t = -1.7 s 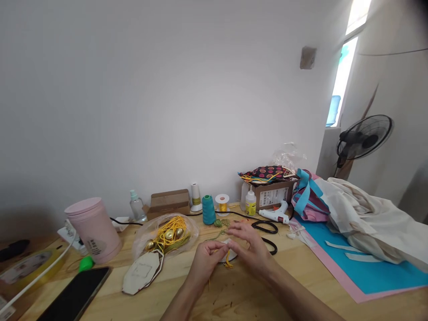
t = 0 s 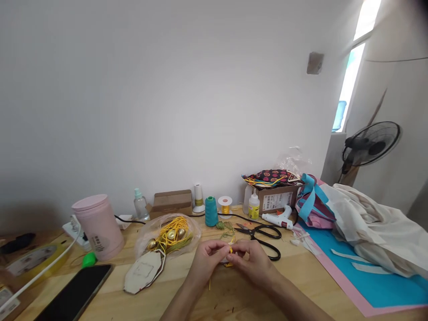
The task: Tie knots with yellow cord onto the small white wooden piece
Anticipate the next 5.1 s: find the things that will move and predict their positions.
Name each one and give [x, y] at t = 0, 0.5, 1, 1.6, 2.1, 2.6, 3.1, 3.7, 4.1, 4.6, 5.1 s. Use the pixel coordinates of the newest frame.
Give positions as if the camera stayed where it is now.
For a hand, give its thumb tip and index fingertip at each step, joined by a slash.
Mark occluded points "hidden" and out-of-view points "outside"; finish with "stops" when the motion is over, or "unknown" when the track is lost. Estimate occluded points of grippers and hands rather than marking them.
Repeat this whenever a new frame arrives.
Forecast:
yellow cord: [231, 250] [234, 248] [228, 247] [230, 248] [226, 252] [239, 252] [237, 256] [226, 249] stops
small white wooden piece: [227, 259] [225, 254] [224, 261] [233, 258] [232, 260] [211, 254] [237, 262] [231, 262] stops
left hand: [230, 247]/[232, 250] [221, 238]/[224, 246] [231, 242]/[237, 243] [235, 248]/[232, 245] [233, 248]/[230, 241] [242, 261]/[233, 248] [240, 255]/[238, 253] [233, 247]/[224, 238] [233, 245]/[226, 240] [232, 244]/[226, 238] [228, 242]/[221, 237]
right hand: [229, 253]/[226, 256] [231, 245]/[229, 255] [228, 250]/[226, 254] [237, 235]/[242, 246] [253, 220]/[251, 218] [240, 233]/[237, 237] [240, 236]/[233, 234] [234, 246]/[228, 247] [234, 243]/[227, 244] [235, 243]/[229, 241] [237, 244]/[231, 234]

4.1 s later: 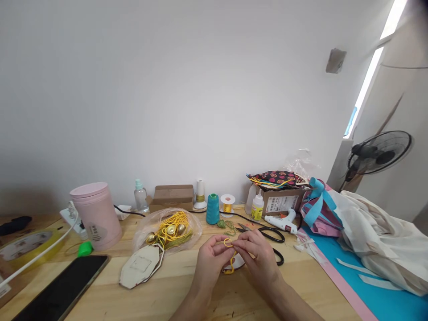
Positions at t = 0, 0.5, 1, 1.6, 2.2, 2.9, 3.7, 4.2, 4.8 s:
yellow cord: [230, 248] [230, 247] [229, 249] [229, 250] [230, 249] [230, 258] [236, 256] [237, 253] [226, 245]
left hand: [237, 247]/[229, 240] [236, 245]/[229, 237] [232, 243]/[224, 236] [230, 241]/[224, 235] [231, 242]/[225, 232] [234, 250]/[226, 226] [238, 251]/[226, 228] [237, 249]/[232, 238] [228, 240]/[221, 230]
right hand: [238, 245]/[230, 244] [239, 245]/[232, 242] [241, 245]/[235, 234] [237, 246]/[232, 233] [237, 246]/[231, 235] [234, 251]/[230, 244] [239, 239]/[238, 246] [240, 236]/[239, 246] [235, 251]/[229, 247]

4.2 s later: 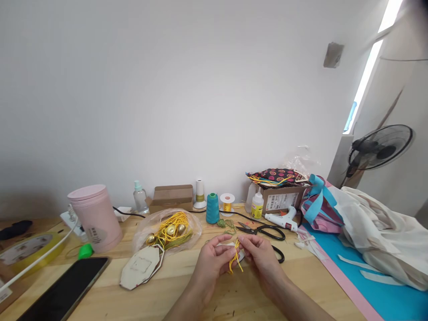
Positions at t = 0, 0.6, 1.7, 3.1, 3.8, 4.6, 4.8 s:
yellow cord: [236, 252] [225, 245] [234, 241] [227, 251] [236, 255] stops
small white wooden piece: [237, 255] [230, 256] [234, 258] [233, 255] [225, 249] stops
left hand: [237, 248]/[231, 238] [227, 240]/[220, 229] [236, 248]/[231, 231] [230, 241]/[230, 242] [211, 231]/[208, 219] [229, 255]/[236, 253] [231, 254]/[237, 253]
right hand: [239, 235]/[239, 246] [234, 250]/[228, 247] [235, 244]/[235, 244] [237, 242]/[232, 248] [237, 245]/[234, 251] [236, 249]/[231, 254] [237, 246]/[234, 252]

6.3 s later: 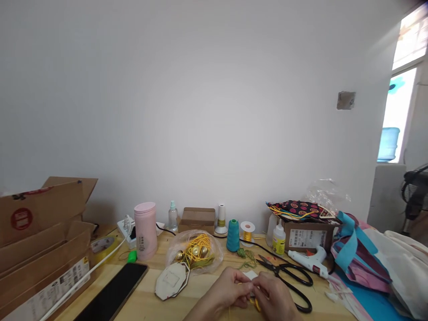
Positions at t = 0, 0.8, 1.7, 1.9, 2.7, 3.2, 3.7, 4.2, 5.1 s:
yellow cord: [255, 299] [256, 298] [253, 296] [253, 297] [251, 299] [254, 298] [242, 289] [252, 282] [248, 281]
left hand: [258, 283]/[257, 293] [255, 285]/[260, 296] [250, 282]/[256, 282] [250, 284]/[255, 284] [246, 288]/[249, 288] [249, 285]/[254, 288] [243, 282]/[249, 283] [248, 277]/[252, 279] [250, 281]/[252, 288]
right hand: [253, 284]/[252, 292] [257, 278]/[255, 289] [257, 281]/[254, 284] [256, 281]/[254, 285] [252, 281]/[251, 286] [256, 279]/[256, 286] [250, 281]/[251, 292] [256, 272]/[258, 281] [247, 284]/[241, 272]

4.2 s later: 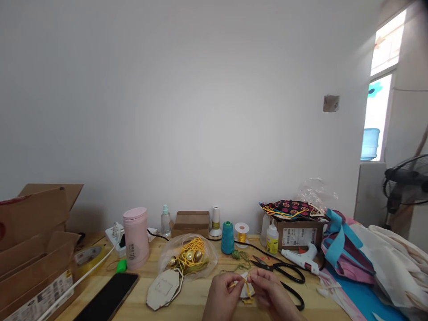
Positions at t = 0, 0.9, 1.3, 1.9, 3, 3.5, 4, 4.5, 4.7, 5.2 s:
left hand: [242, 280]/[246, 281] [244, 283]/[246, 291] [245, 278]/[246, 287] [244, 279]/[242, 278] [245, 280]/[242, 272] [247, 280]/[247, 279] [247, 284]/[245, 283] [252, 286]/[250, 287] [249, 283]/[251, 282] [244, 275]/[249, 283]
right hand: [250, 274]/[252, 283] [241, 287]/[235, 275] [247, 287]/[239, 277] [249, 284]/[238, 279] [247, 276]/[246, 281] [247, 274]/[247, 281] [254, 266]/[253, 271] [259, 262]/[259, 265] [260, 259]/[259, 263] [254, 256]/[254, 261]

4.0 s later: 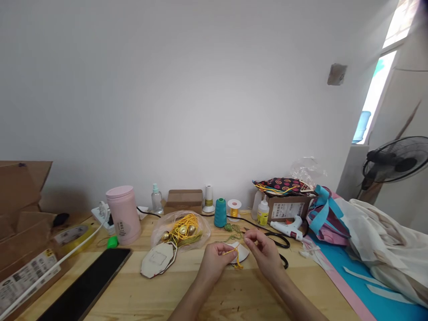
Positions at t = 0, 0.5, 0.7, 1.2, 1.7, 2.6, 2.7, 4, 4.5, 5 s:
left hand: [238, 252]/[236, 251] [242, 254]/[241, 254] [240, 251]/[242, 250] [236, 245]/[240, 252] [232, 245]/[234, 252] [234, 247]/[236, 255] [231, 244]/[234, 253] [235, 249]/[239, 260] [234, 245]/[237, 254] [234, 247]/[238, 253]
right hand: [245, 237]/[244, 241] [251, 233]/[251, 236] [251, 231]/[250, 234] [246, 228]/[246, 232] [242, 230]/[244, 234] [249, 225]/[248, 232] [248, 225]/[246, 236] [240, 235]/[240, 245] [240, 235]/[237, 233] [238, 238]/[236, 237]

